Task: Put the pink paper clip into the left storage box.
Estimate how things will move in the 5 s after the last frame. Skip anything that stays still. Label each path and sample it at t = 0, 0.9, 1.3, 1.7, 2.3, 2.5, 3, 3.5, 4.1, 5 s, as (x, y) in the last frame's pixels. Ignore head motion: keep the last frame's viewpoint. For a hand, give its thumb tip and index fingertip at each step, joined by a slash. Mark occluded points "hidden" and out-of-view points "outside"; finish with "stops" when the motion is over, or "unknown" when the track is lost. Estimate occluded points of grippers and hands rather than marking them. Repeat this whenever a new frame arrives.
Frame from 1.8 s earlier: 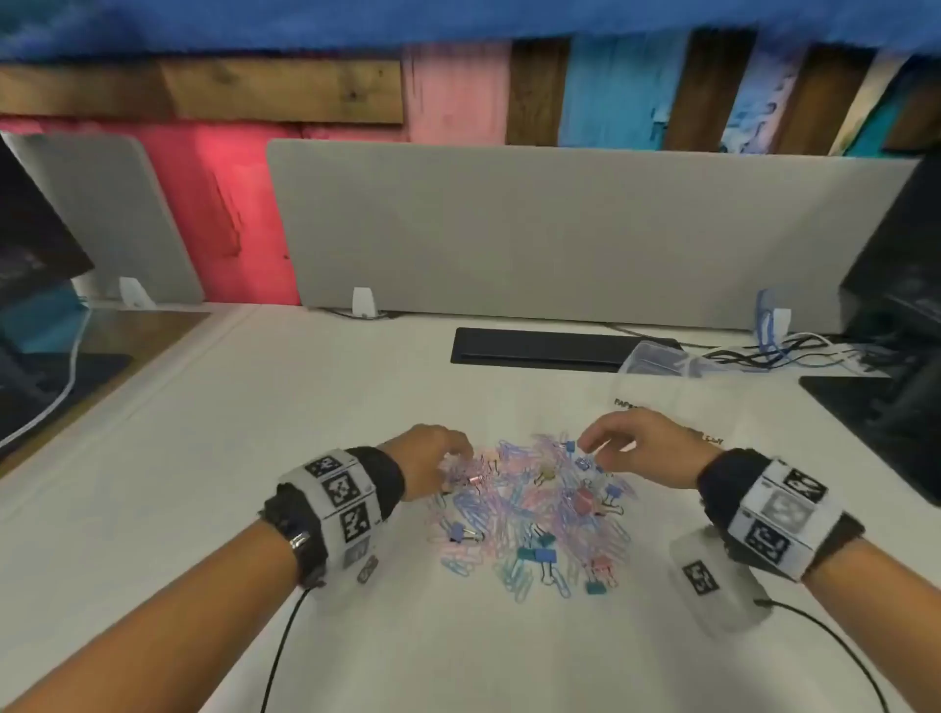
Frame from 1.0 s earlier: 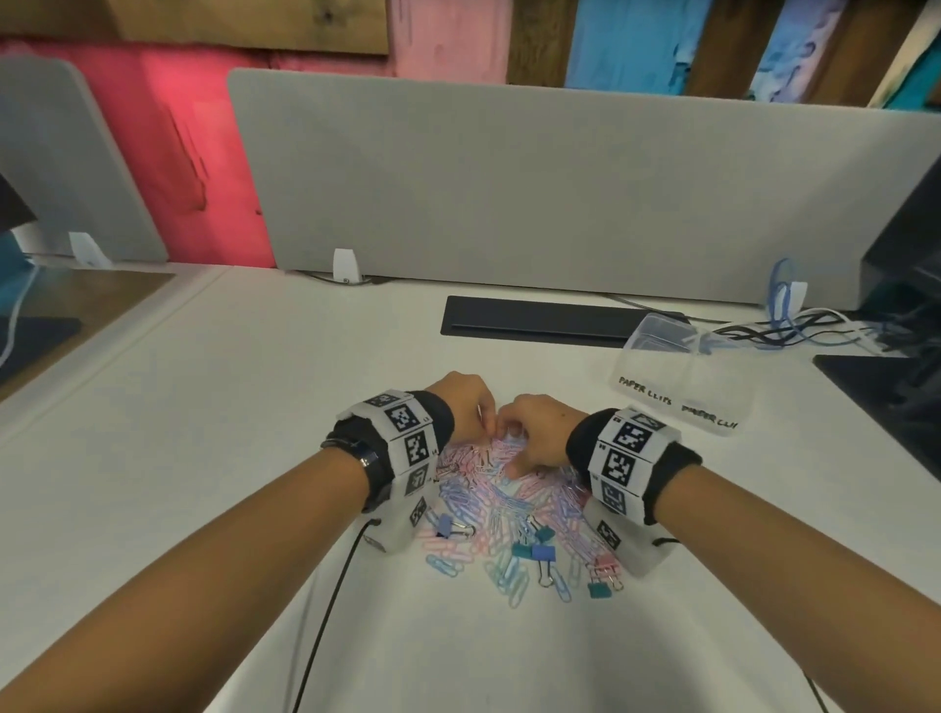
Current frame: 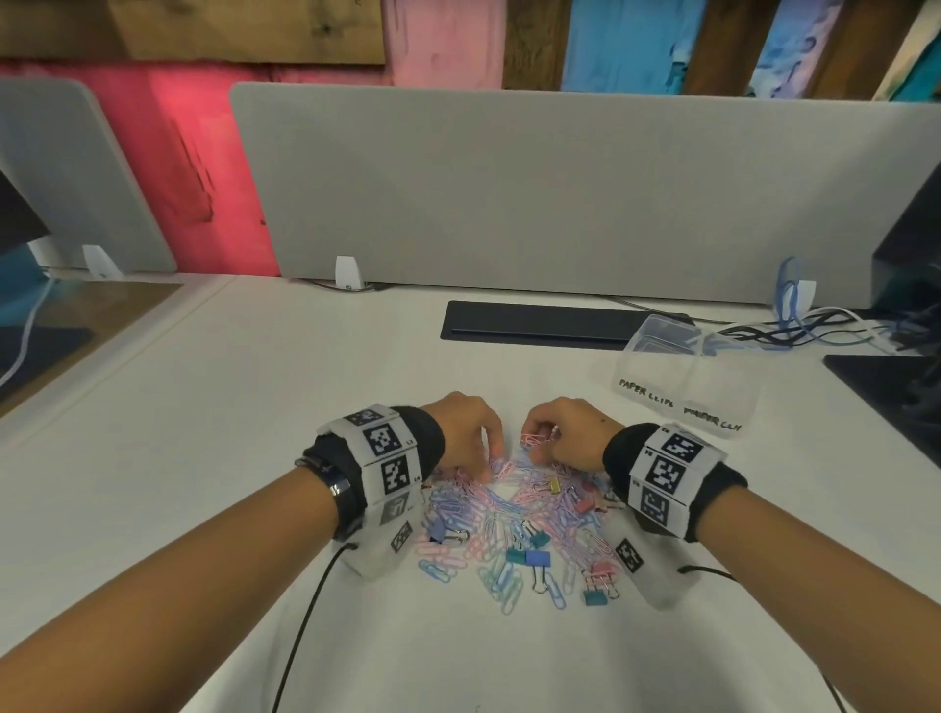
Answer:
small bunch of pink and blue paper clips: (535, 438) (577, 416) (674, 357) (663, 362) (646, 371) stops
bunch of pastel paper clips: hidden hidden (493, 429) hidden hidden hidden (500, 460) (470, 436) (478, 431) (489, 424)
small bunch of pink paper clips: hidden hidden hidden hidden hidden hidden (568, 456) (564, 456) (607, 445) (626, 463)
left hand: (490, 472)/(497, 448) (514, 458)/(509, 467) (502, 408)/(509, 423) (504, 423)/(524, 448) (549, 495)/(533, 462) (548, 486)/(521, 478) (509, 451)/(509, 455) (478, 429)/(499, 427) (510, 541)/(512, 487) (498, 413)/(501, 421)
right hand: (530, 451)/(522, 438) (584, 417)/(558, 414) (657, 339)/(644, 339) (662, 328)/(659, 327) (568, 479)/(534, 438) (562, 473)/(535, 445) (562, 470)/(579, 467) (571, 464)/(548, 456) (581, 400)/(594, 429) (545, 504)/(579, 492)

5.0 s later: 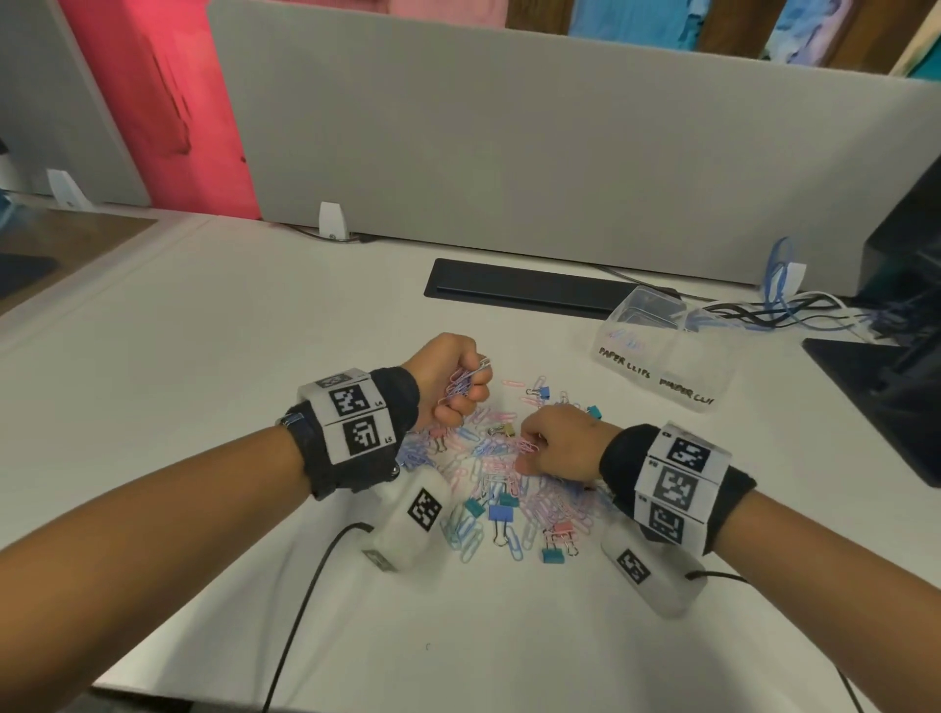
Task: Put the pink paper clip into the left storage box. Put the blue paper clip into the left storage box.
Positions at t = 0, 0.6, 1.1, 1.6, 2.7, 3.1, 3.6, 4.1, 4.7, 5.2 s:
bunch of pastel paper clips: (463, 381) (529, 329) (635, 328) (632, 339) (632, 339) hidden hidden hidden hidden hidden
small bunch of pink paper clips: (596, 426) (607, 439) (696, 407) (678, 317) hidden hidden hidden hidden hidden hidden
left hand: (473, 369)/(474, 377) (548, 296)/(559, 317) (640, 230)/(635, 303) (541, 367)/(564, 369) (495, 412)/(518, 404) (529, 423)/(551, 397) (524, 433)/(531, 417) (516, 430)/(515, 416) (466, 382)/(474, 393) (435, 491)/(454, 454)
right hand: (513, 463)/(547, 452) (569, 430)/(566, 431) (655, 383)/(685, 398) (663, 305)/(655, 298) (568, 431)/(551, 391) (566, 425)/(563, 400) (581, 426)/(568, 422) (567, 428)/(550, 417) (565, 382)/(561, 386) (538, 482)/(539, 442)

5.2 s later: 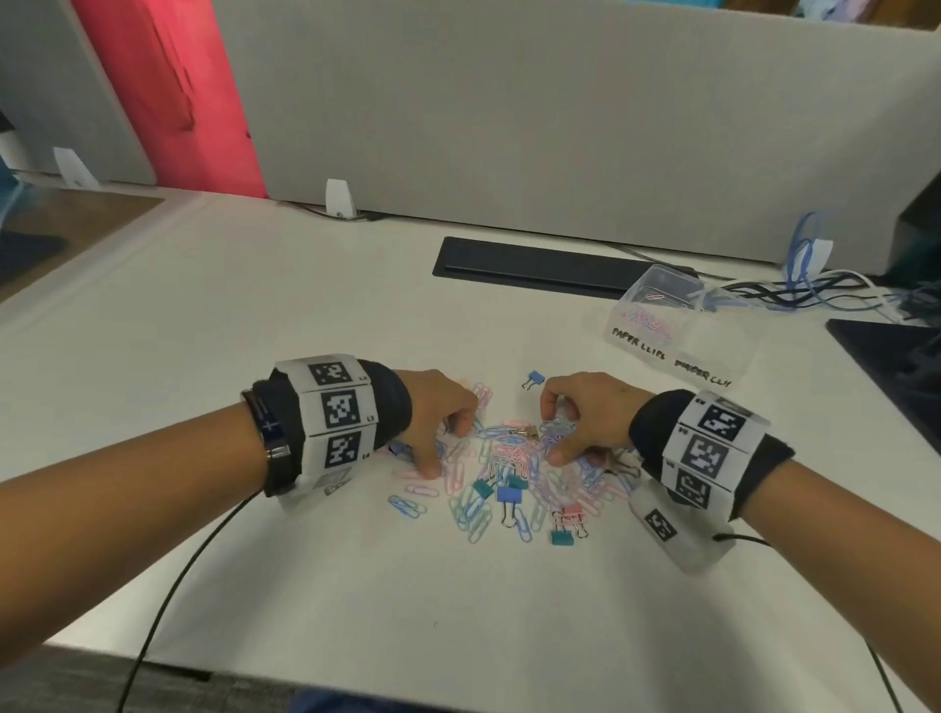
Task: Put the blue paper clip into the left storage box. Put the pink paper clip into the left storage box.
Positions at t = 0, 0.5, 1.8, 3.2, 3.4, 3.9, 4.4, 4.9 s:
bunch of pink and blue paper clips: hidden hidden hidden (604, 275) (643, 286) (658, 320) hidden hidden
small bunch of pastel paper clips: hidden hidden hidden (628, 431) (685, 426) (704, 304) hidden hidden
left hand: (443, 472)/(463, 435) (491, 415)/(466, 421) (518, 459)/(533, 430) (610, 273)/(631, 260) (665, 244)/(683, 255) (625, 338)/(626, 343) (587, 485)/(624, 412) (593, 438)/(596, 431)
right hand: (548, 463)/(549, 423) (539, 438)/(547, 432) (534, 426)/(576, 427) (604, 453)/(607, 451) (664, 449)/(657, 440) (680, 291)/(680, 284) (664, 276)/(658, 270) (652, 539)/(655, 472)

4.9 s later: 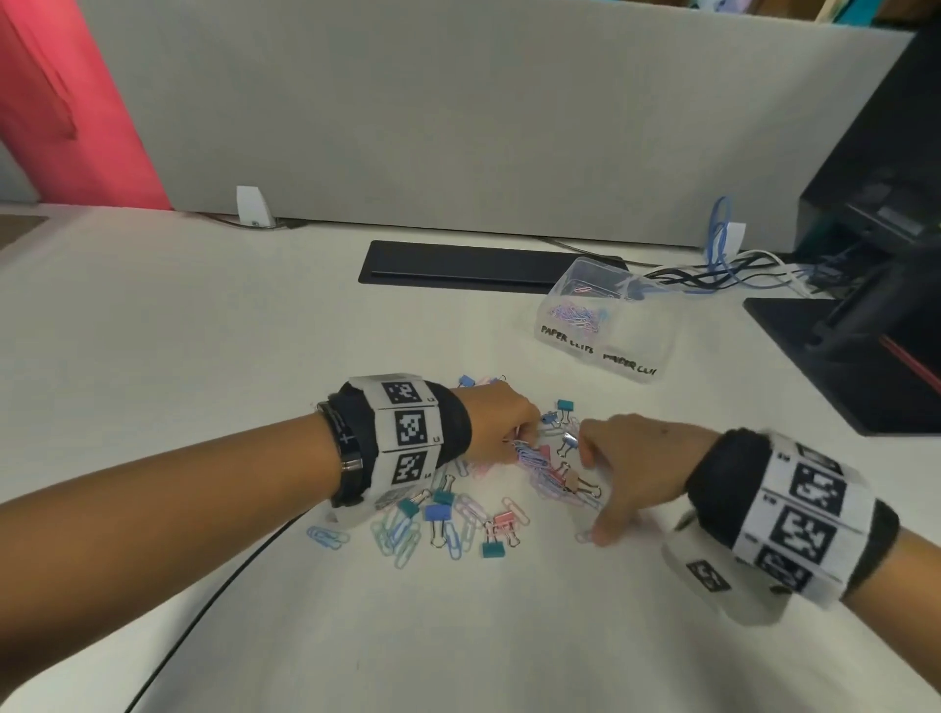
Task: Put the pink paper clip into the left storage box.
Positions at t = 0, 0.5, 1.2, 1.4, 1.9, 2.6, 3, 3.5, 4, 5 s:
bunch of blue and pink paper clips: hidden (465, 415) (440, 404) hidden hidden hidden (409, 396) (408, 402) (383, 413) hidden
left hand: (524, 441)/(528, 432) (489, 410)/(504, 405) (477, 373)/(450, 388) (492, 394)/(476, 423) (531, 474)/(502, 438) (505, 468)/(480, 466) (436, 389)/(428, 392) (411, 406)/(401, 385) (384, 426)/(368, 397) (427, 558)/(389, 463)
right hand: (583, 539)/(584, 469) (587, 533)/(593, 508) (595, 488)/(565, 499) (535, 529)/(549, 503) (553, 489)/(549, 456) (478, 499)/(488, 448) (512, 467)/(493, 450) (521, 463)/(526, 474) (522, 425)/(527, 424) (451, 520)/(459, 456)

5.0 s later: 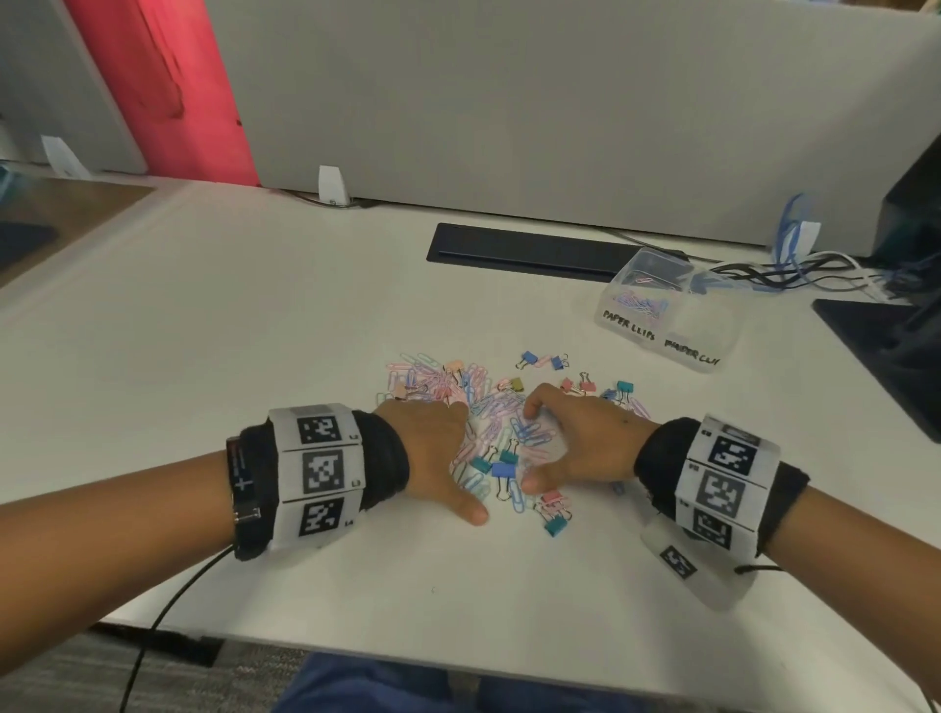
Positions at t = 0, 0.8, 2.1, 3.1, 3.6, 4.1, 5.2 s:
bunch of blue and pink paper clips: hidden (505, 313) (645, 303) (645, 303) hidden hidden hidden
few blue and pink paper clips: hidden hidden hidden (676, 392) (656, 272) hidden hidden
bunch of pastel paper clips: hidden hidden hidden hidden (463, 402) (447, 378) (439, 435)
left hand: (493, 508)/(457, 424) (528, 306)/(519, 302) (642, 236)/(641, 257) (452, 432)/(441, 446) (456, 413)/(476, 398) (451, 368)/(472, 358) (449, 486)/(469, 461)
right hand: (515, 477)/(523, 423) (562, 438)/(568, 439) (621, 474)/(591, 469) (658, 378)/(666, 359) (665, 246)/(661, 248) (636, 258)/(638, 245) (628, 487)/(611, 489)

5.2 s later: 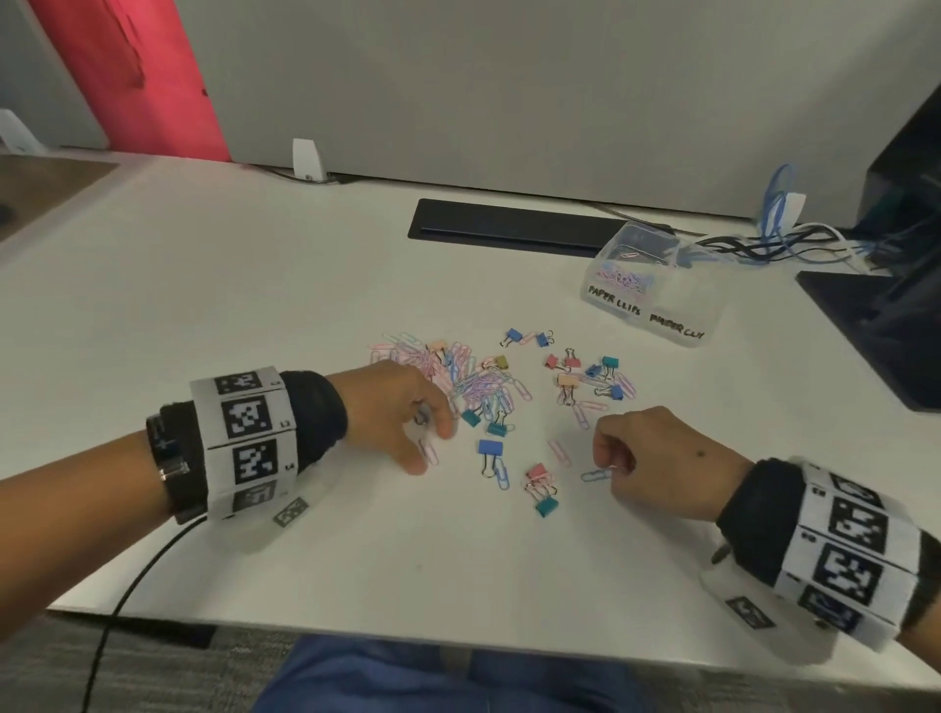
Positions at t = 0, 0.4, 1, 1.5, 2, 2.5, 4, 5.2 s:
bunch of pastel paper clips: (422, 415) (444, 405) (485, 388) (523, 394) (555, 399) hidden hidden hidden
left hand: (433, 465)/(453, 439) (438, 445)/(426, 447) (491, 382)/(468, 366) (574, 486)/(564, 466) (580, 392)/(577, 396) (591, 451)/(585, 430) (515, 487)/(511, 475) (521, 359)/(516, 359)
right hand: (612, 462)/(596, 463) (625, 469)/(608, 447) (655, 421)/(623, 404) (629, 492)/(632, 465) (615, 484)/(627, 486) (689, 413)/(713, 439) (579, 485)/(584, 477) (593, 438)/(609, 439)

